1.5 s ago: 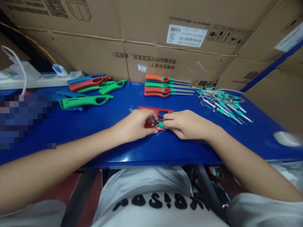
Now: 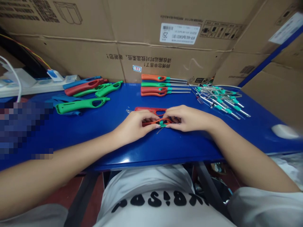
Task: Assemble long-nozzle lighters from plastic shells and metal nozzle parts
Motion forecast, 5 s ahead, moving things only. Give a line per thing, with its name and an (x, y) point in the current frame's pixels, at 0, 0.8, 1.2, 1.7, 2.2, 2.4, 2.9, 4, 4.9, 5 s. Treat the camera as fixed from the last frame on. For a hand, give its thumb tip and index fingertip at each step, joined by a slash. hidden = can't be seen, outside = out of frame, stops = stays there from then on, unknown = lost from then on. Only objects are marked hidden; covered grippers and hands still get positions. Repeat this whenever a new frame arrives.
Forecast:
red lighter shell with metal nozzle: (157, 123) (157, 123) (158, 124) (164, 124) (163, 125) (163, 124) (164, 123) (153, 126) (161, 121) (161, 121)
small silver igniter: hidden hidden hidden hidden hidden hidden hidden (151, 107) (157, 116) (157, 116)
left hand: (160, 126)/(161, 122) (158, 122)/(160, 121) (156, 123)/(162, 124) (155, 129)/(166, 124) (155, 128)/(164, 124) (155, 128)/(160, 124) (155, 127)/(159, 125) (158, 112)/(156, 113) (157, 117)/(160, 117) (158, 117)/(160, 117)
right hand: (168, 126)/(165, 124) (167, 125)/(162, 122) (167, 127)/(160, 120) (210, 94)/(208, 92) (210, 91)/(205, 88) (206, 93)/(203, 92) (206, 89)/(206, 88) (167, 128)/(164, 129) (167, 122)/(166, 119) (167, 123)/(165, 121)

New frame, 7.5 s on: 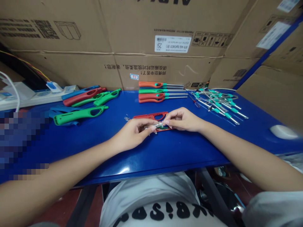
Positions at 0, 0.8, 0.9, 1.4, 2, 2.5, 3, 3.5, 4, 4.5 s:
small silver igniter: (158, 125) (159, 124) (159, 124) (158, 123) (158, 125) (154, 127) (154, 130) stops
left hand: (159, 128)/(161, 126) (160, 128)/(161, 128) (160, 128)/(161, 128) (160, 127)/(161, 126) (160, 127)/(161, 130) (153, 130)/(152, 129) (153, 133)/(152, 131) (153, 132)/(155, 131) (152, 132)/(156, 129) (152, 132)/(152, 131)
right hand: (163, 124)/(164, 126) (160, 121)/(165, 123) (160, 122)/(164, 123) (160, 119)/(165, 121) (159, 120)/(164, 122) (161, 113)/(162, 117) (161, 120)/(159, 118) (159, 126)/(157, 120) stops

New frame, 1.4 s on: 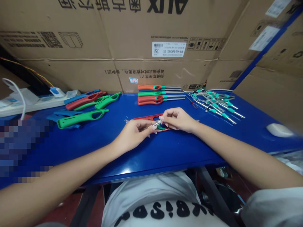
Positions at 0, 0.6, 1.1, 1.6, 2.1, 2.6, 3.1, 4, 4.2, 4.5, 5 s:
red lighter shell with metal nozzle: (160, 129) (160, 129) (157, 129) (157, 130) (155, 130) (155, 130) (155, 131) (155, 133) stops
small silver igniter: (157, 124) (157, 126) (153, 128) (153, 131) (154, 131) (153, 131) (153, 132) (155, 134) stops
left hand: (159, 128)/(160, 127) (159, 128)/(160, 130) (152, 131)/(152, 130) (153, 134)/(151, 132) (152, 133)/(154, 132) (152, 133)/(155, 131) (151, 133)/(152, 132) (152, 136)/(155, 136) (151, 135)/(154, 135) (153, 137)/(152, 138) (152, 138)/(152, 140)
right hand: (158, 120)/(164, 123) (158, 121)/(163, 123) (160, 115)/(161, 118) (159, 122)/(157, 119) (158, 127)/(156, 121) (157, 128)/(156, 121) (158, 127)/(156, 121) (160, 128)/(157, 122) (161, 131)/(156, 124) (161, 133)/(155, 124) (166, 134)/(157, 125)

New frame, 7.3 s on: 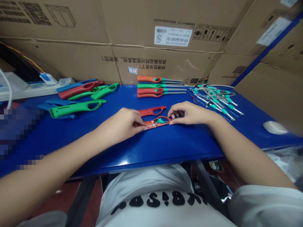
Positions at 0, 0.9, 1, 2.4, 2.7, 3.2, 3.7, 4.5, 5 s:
red lighter shell with metal nozzle: (156, 123) (155, 124) (155, 124) (155, 122) (155, 119) (153, 114) (154, 114) (148, 109) (148, 114)
red lighter cover half: (151, 112) (153, 109) (154, 109) (155, 120) (155, 117) (153, 112) (154, 112) (148, 108) (148, 113)
left hand: (147, 128)/(146, 127) (145, 115)/(150, 104) (146, 116)/(151, 104) (148, 125)/(142, 124) (149, 121)/(141, 122) (147, 108)/(146, 116) (151, 119)/(150, 117) (146, 113)/(147, 111) (152, 113)/(150, 121)
right hand: (170, 125)/(169, 120) (166, 108)/(168, 106) (167, 109)/(166, 106) (163, 125)/(162, 121) (162, 121)/(165, 120) (165, 117)/(158, 110) (165, 117)/(161, 114) (174, 107)/(173, 106) (167, 112)/(165, 111)

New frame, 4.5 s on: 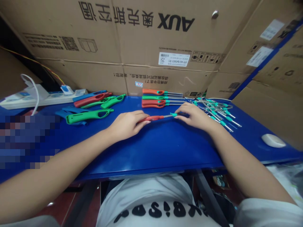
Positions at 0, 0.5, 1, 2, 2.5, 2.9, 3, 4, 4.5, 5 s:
red lighter shell with metal nozzle: (151, 119) (152, 123) (154, 127) (158, 129) (162, 131) stops
red lighter cover half: (151, 118) (152, 123) (154, 127) (158, 128) (162, 131) stops
screwdriver with dark red handle: hidden hidden hidden (203, 107) (144, 99) (136, 104) (135, 104) (165, 98) (164, 99) (160, 103)
left hand: (150, 122)/(150, 120) (155, 122)/(153, 130) (154, 131)/(154, 127) (143, 134)/(154, 128) (149, 138)/(158, 132) (150, 138)/(159, 133) (150, 138)/(158, 133) (155, 123)/(151, 114) (151, 119)/(150, 119) (152, 124)/(152, 125)
right hand: (175, 118)/(174, 116) (169, 122)/(167, 121) (167, 127)/(166, 129) (200, 106)/(202, 108) (142, 99)/(144, 101) (133, 105)/(136, 106) (133, 104)/(136, 106) (165, 84)/(169, 93) (164, 84)/(168, 94) (159, 93)/(162, 98)

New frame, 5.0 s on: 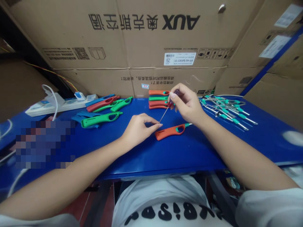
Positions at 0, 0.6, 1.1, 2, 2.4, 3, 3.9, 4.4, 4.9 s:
screwdriver with dark red handle: (170, 103) (164, 107) (162, 112) (161, 116) (162, 118) (163, 116) (161, 120) (163, 117) (161, 120)
left hand: (161, 125)/(161, 126) (162, 128)/(160, 129) (165, 143)/(164, 124) (163, 139)/(162, 133) stops
right hand: (169, 94)/(171, 98) (161, 108)/(155, 91) (159, 113)/(154, 102) (155, 118)/(151, 107) (157, 116)/(153, 111) (154, 118)/(151, 110) (158, 113)/(148, 109) (154, 119)/(151, 113) (158, 113)/(147, 109)

